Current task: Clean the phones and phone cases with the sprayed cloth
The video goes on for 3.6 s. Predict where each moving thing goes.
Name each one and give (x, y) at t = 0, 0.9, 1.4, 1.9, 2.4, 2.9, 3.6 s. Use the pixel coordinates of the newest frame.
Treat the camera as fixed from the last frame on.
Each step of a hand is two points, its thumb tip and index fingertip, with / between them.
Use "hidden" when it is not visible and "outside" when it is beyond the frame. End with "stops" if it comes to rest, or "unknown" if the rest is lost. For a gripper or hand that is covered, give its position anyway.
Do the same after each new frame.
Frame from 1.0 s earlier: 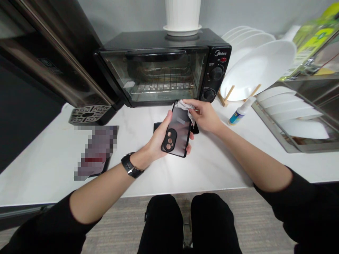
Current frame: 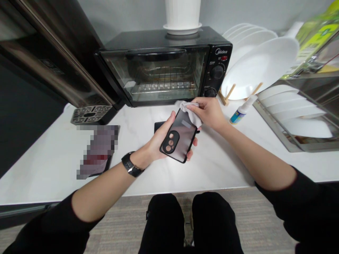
right hand: (185, 106)/(188, 111) (186, 103)/(193, 114) (187, 102)/(190, 108) (186, 102)/(192, 112) (186, 103)/(193, 115) (186, 103)/(191, 112) (189, 98)/(201, 112)

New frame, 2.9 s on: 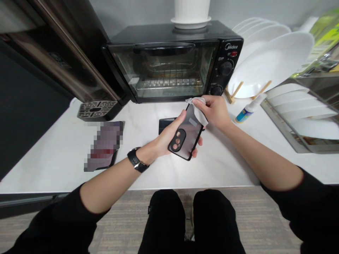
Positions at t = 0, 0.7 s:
right hand: (191, 100)/(196, 109) (195, 95)/(206, 109)

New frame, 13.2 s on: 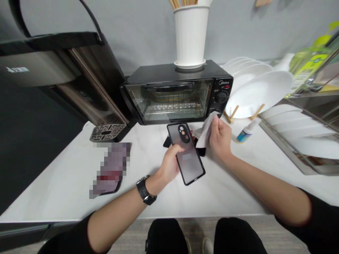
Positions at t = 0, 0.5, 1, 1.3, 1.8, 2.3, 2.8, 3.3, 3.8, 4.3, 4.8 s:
translucent phone case with black rim: (186, 153) (190, 171) (191, 169) (192, 168) (189, 165) (189, 171) stops
light grey cleaning cloth: (206, 131) (187, 137) (197, 135) (191, 138) (193, 138) (189, 139) (194, 137) (196, 137) stops
left hand: (187, 148)/(190, 140) (199, 148)/(206, 161) (195, 145)/(207, 156) (194, 145)/(203, 153) (192, 143)/(203, 152) (193, 142)/(206, 158) (192, 141)/(205, 155) (194, 141)/(207, 158) stops
right hand: (212, 118)/(207, 131) (190, 134)/(186, 135) (195, 135)/(197, 140) (194, 137)/(186, 135) (195, 136)/(186, 134) (195, 137)/(185, 134) (193, 137)/(192, 140) (191, 138)/(196, 143) (192, 137)/(199, 143) stops

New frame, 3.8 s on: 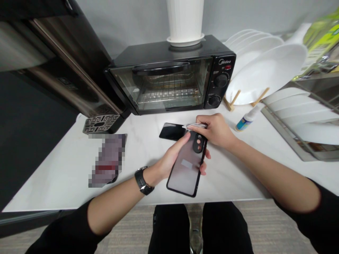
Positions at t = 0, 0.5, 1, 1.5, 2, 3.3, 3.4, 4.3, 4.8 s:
translucent phone case with black rim: (187, 163) (187, 161) (186, 161) (186, 159) (183, 150) (186, 157) (183, 150) stops
light grey cleaning cloth: (195, 127) (194, 126) (195, 126) (195, 125) (191, 122) (192, 124) (189, 122) (190, 123) (192, 122)
left hand: (190, 130)/(204, 147) (189, 129)/(204, 149) (189, 129)/(204, 147) (185, 126)/(201, 145) (178, 123)/(198, 138) (184, 126)/(201, 143) (179, 123)/(198, 139) (182, 124)/(198, 141) (182, 125)/(200, 140)
right hand: (188, 126)/(196, 132) (187, 126)/(197, 132) (188, 126)/(197, 133) (189, 125)/(192, 130) (191, 123)/(188, 125) (188, 125)/(196, 132) (189, 125)/(185, 128) (190, 126)/(190, 131) (190, 123)/(195, 132)

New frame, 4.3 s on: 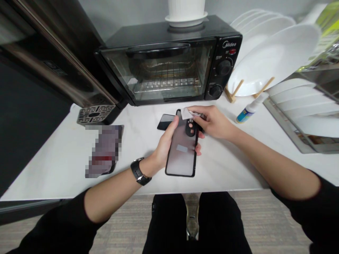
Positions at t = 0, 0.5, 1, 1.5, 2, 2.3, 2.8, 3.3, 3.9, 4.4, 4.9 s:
translucent phone case with black rim: (182, 143) (183, 144) (183, 146) (183, 142) (185, 146) (184, 145) (185, 145) (185, 146) (185, 151) (185, 145) (193, 124)
light grey cleaning cloth: (189, 114) (191, 112) (188, 115) (190, 115) (193, 116) (192, 116) (191, 116) (190, 115) (193, 117) (196, 117) (206, 93)
left hand: (181, 114)/(197, 132) (180, 115)/(199, 131) (183, 116)/(198, 133) (181, 115)/(195, 131) (186, 117)/(197, 135) (184, 117)/(196, 132) (186, 117)/(197, 133) (187, 118)/(197, 135) (188, 118)/(199, 138) (183, 115)/(199, 133) (194, 125)/(210, 132)
right hand: (189, 116)/(189, 123) (189, 114)/(193, 124) (188, 116)/(190, 123) (190, 117)/(186, 119) (187, 117)/(186, 121) (187, 116)/(194, 123) (189, 113)/(197, 120) (188, 114)/(193, 119) (187, 116)/(201, 124) (189, 111)/(205, 119) (203, 92)/(207, 103)

